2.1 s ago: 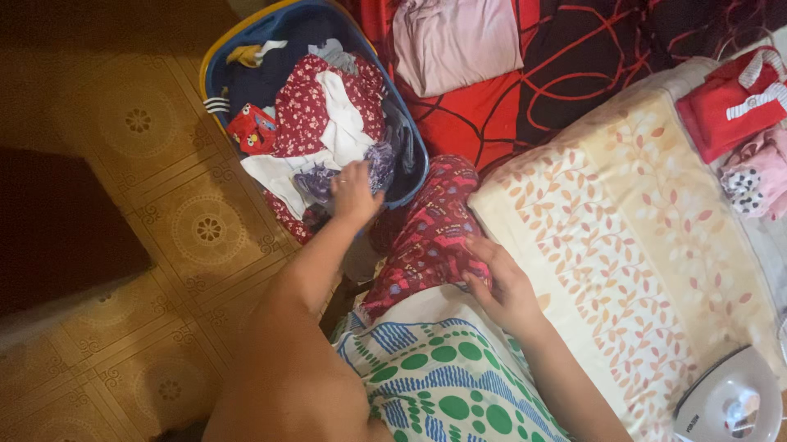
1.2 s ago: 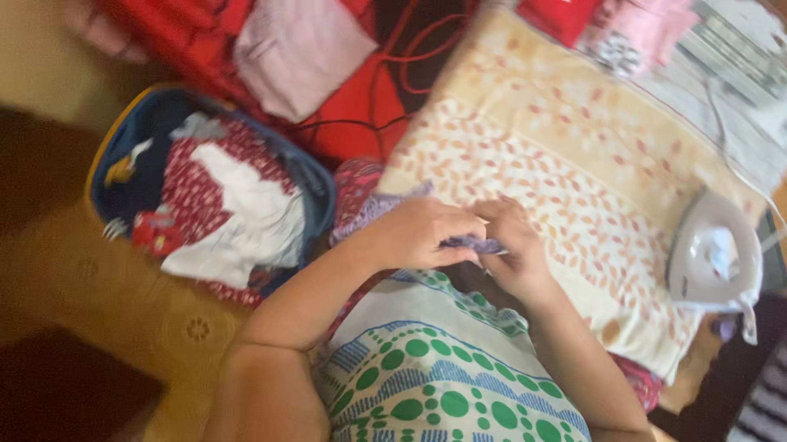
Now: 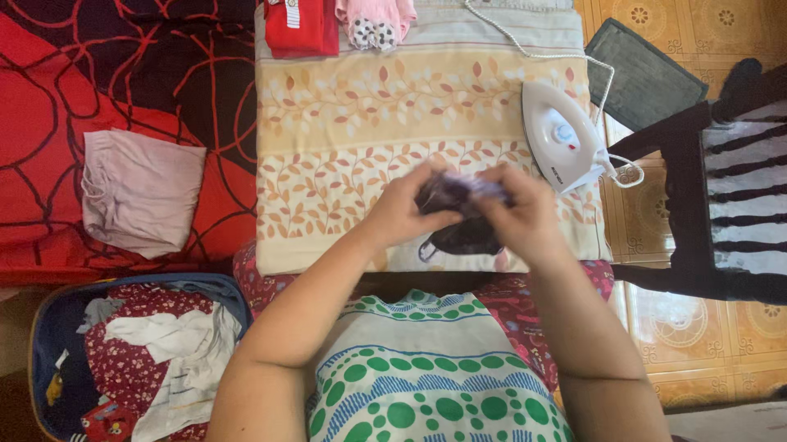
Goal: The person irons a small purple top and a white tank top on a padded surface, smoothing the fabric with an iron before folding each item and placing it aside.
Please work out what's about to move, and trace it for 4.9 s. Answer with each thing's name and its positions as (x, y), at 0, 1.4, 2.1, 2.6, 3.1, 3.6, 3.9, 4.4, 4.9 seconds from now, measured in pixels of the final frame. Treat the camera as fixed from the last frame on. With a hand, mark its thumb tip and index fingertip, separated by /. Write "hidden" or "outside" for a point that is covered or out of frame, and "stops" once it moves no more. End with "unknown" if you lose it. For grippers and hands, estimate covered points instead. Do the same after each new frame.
purple velvet camisole top: (462, 211) (425, 163) (428, 155) stops
white electric iron: (562, 138) (562, 138) (549, 142) (422, 178) (424, 196) (387, 185) (428, 204) (421, 160) (454, 176)
left hand: (455, 218)/(450, 180) (353, 215)/(352, 209) (365, 190)/(347, 179) (362, 192)/(348, 177) (356, 187)/(344, 177) (331, 187)/(323, 176) (376, 190)/(366, 171) (383, 197)/(367, 166) (382, 197)/(365, 166)
right hand: (478, 199)/(481, 187) (493, 187)/(491, 173) (561, 147)/(567, 115) (433, 181)/(425, 159) (440, 204)/(428, 180) (397, 191)/(380, 170) (446, 219)/(432, 196) (425, 166)/(422, 141) (458, 189)/(456, 165)

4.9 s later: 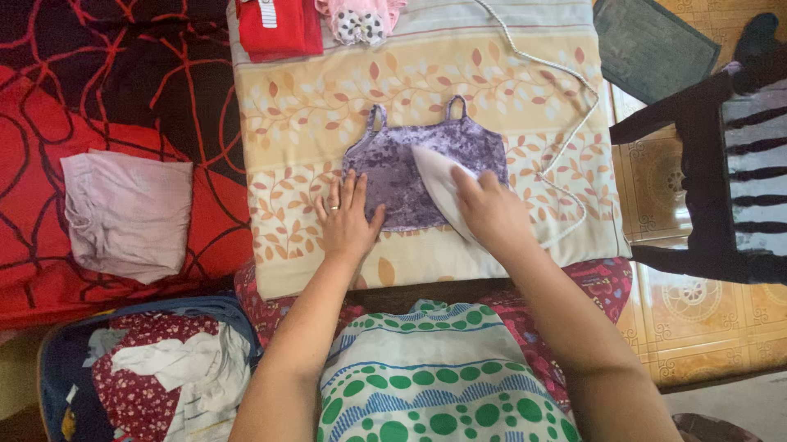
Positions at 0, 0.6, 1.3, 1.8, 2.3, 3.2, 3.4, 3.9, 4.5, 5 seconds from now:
purple velvet camisole top: (416, 174) (416, 174) (416, 174) (416, 174) (409, 180) (408, 326) (406, 269) (399, 95) (409, 162) (406, 157)
white electric iron: (453, 192) (492, 195) (533, 187) (551, 167) stops
left hand: (381, 208)/(361, 177) (381, 210)/(361, 179) (379, 210)/(358, 179) (379, 209)/(359, 177) (410, 213)/(398, 175) (414, 317)/(431, 286) (386, 245)/(384, 223) (373, 149)/(365, 133) (396, 244)/(395, 227) (422, 232)/(417, 225)
right hand: (460, 199)/(457, 173) (500, 199)/(502, 169) (541, 180)/(548, 153) (487, 171)/(489, 142) (458, 197)/(470, 155) (441, 319)/(433, 301) (451, 251)/(435, 238) (473, 132)/(467, 123) (516, 159)/(522, 148) (446, 216)/(449, 196)

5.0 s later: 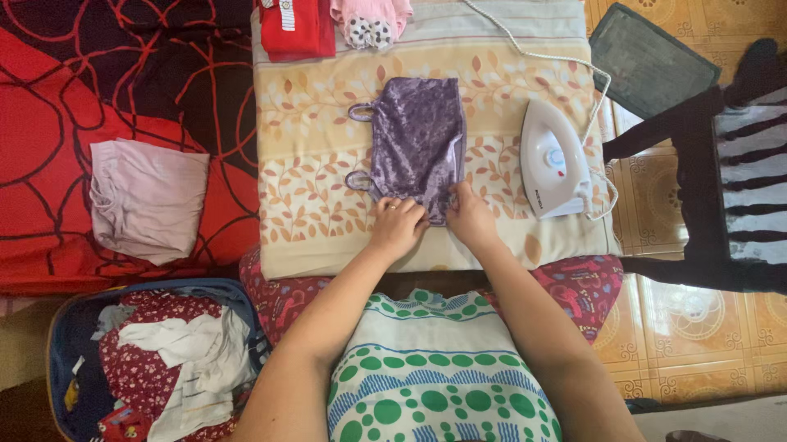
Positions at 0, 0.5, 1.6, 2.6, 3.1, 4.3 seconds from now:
white electric iron: (553, 160) (553, 160) (425, 177) (449, 187) (458, 137) (417, 191)
left hand: (427, 225)/(422, 218) (429, 241)/(431, 214) (400, 220)/(378, 185) (395, 214)/(375, 187) (398, 220)/(376, 193) (382, 214)/(371, 191)
right hand: (451, 211)/(455, 192) (511, 164)/(515, 149) (427, 172)/(422, 150) (454, 190)/(454, 169) (460, 123)/(468, 99) (421, 196)/(420, 178)

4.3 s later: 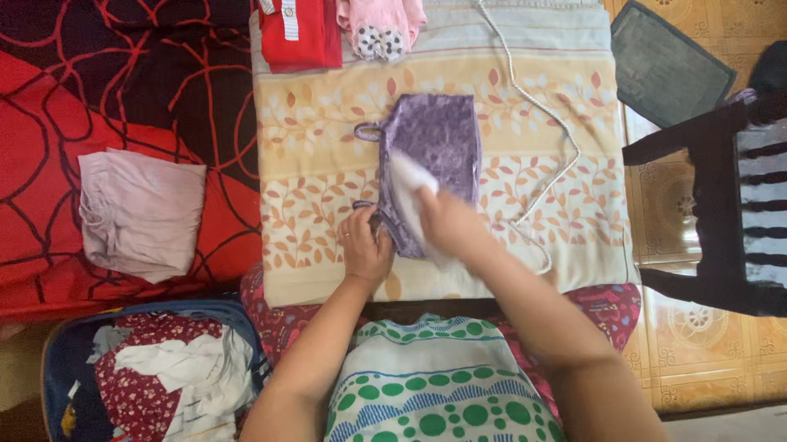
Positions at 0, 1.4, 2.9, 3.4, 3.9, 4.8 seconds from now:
purple velvet camisole top: (433, 166) (420, 182) (422, 189) (419, 190) (422, 213) (413, 198)
white electric iron: (421, 206) (547, 161) stops
left hand: (385, 230)/(373, 207) (397, 249)/(398, 240) (396, 171)/(376, 147) (402, 172)/(401, 149) (396, 244)/(398, 228) (421, 226)/(393, 182)
right hand: (424, 210)/(423, 192) (463, 249)/(458, 236) (453, 168)/(463, 144) (456, 169)/(460, 155) (473, 226)/(467, 216) (447, 208)/(473, 166)

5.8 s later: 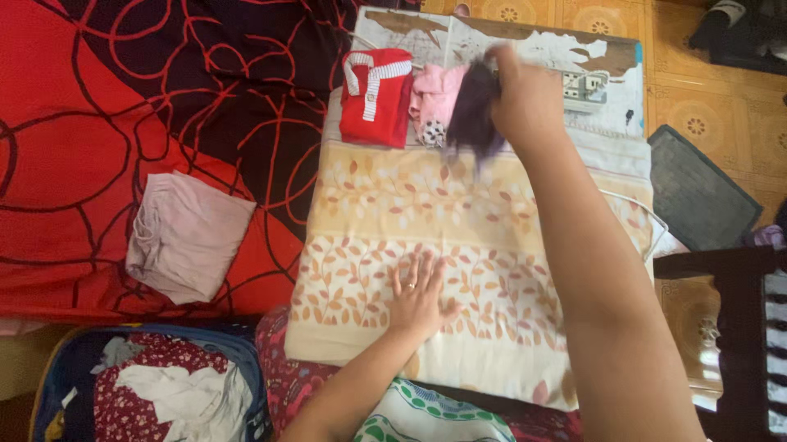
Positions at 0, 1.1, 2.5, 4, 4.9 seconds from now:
purple velvet camisole top: (475, 110) (438, 115) stops
left hand: (460, 309)/(440, 258) (460, 309)/(441, 260) (364, 272)/(308, 240) (417, 350)/(435, 333) (244, 390)/(213, 383)
right hand: (497, 102)/(488, 63) (448, 275)/(450, 250) (662, 288)/(655, 280) (405, 335)/(395, 313) (330, 394)/(305, 378)

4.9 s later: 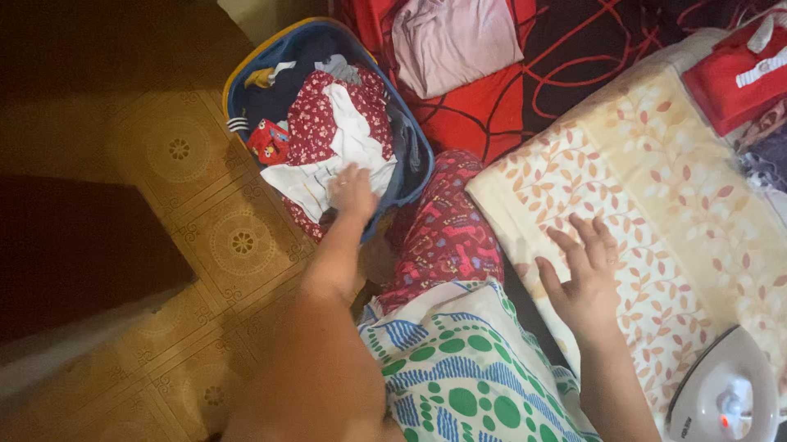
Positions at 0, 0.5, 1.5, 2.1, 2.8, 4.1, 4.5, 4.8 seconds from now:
white electric iron: (728, 395) (728, 395) (728, 395) (728, 395) (728, 395) (728, 395) (683, 389) (683, 359)
white tank top with elephant print: (369, 182) (378, 185) (742, 348) (650, 308) (738, 310) (691, 286) (715, 294) (715, 294)
left hand: (383, 193)/(370, 166) (412, 189)/(410, 185) (635, 318)/(637, 311) (569, 290)/(570, 269) (687, 233)/(696, 231) (542, 236)/(554, 234) (584, 310)/(592, 306) (600, 357)/(629, 358)
right hand: (540, 262)/(551, 233) (540, 267)/(550, 241) (786, 363)/outside (585, 305)/(614, 282) (748, 367)/(761, 363) (647, 381)/(656, 374) (746, 397)/(778, 404) (739, 378)/(765, 377)

